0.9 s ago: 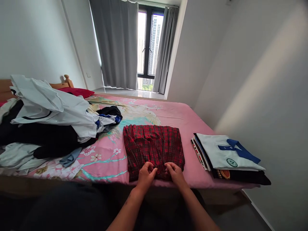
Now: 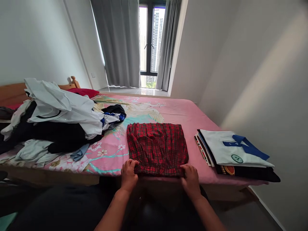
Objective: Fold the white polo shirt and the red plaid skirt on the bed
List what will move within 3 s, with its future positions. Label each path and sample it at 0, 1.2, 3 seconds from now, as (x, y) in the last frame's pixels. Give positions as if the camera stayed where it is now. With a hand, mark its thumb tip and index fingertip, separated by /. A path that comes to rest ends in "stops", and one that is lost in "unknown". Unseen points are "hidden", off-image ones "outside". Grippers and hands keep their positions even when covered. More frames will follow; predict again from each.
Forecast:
red plaid skirt: (157, 149) (177, 146) (144, 172)
left hand: (131, 174)/(138, 164) (125, 110)/(131, 110) (154, 180)/(156, 166)

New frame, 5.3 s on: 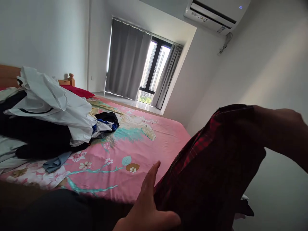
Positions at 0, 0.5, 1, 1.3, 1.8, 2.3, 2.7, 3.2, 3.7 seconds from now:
red plaid skirt: (212, 170) (180, 148) (145, 155) (143, 164) (146, 164) (151, 177) (140, 177) (142, 174) (144, 173)
left hand: (171, 210)/(156, 165) (153, 150)/(156, 150) (113, 174)/(123, 166) (121, 175)/(124, 175) (157, 183)/(155, 167) (153, 177)/(153, 173) (116, 168)/(116, 166) (141, 163)/(136, 157) (139, 161)/(136, 154)
right hand: (233, 119)/(233, 110) (203, 105)/(209, 100) (183, 171)/(178, 167) (174, 175)/(175, 183) (176, 179)/(173, 179) (171, 169)/(173, 162) (142, 157)/(148, 154) (164, 186)/(166, 185) (163, 188)/(163, 185)

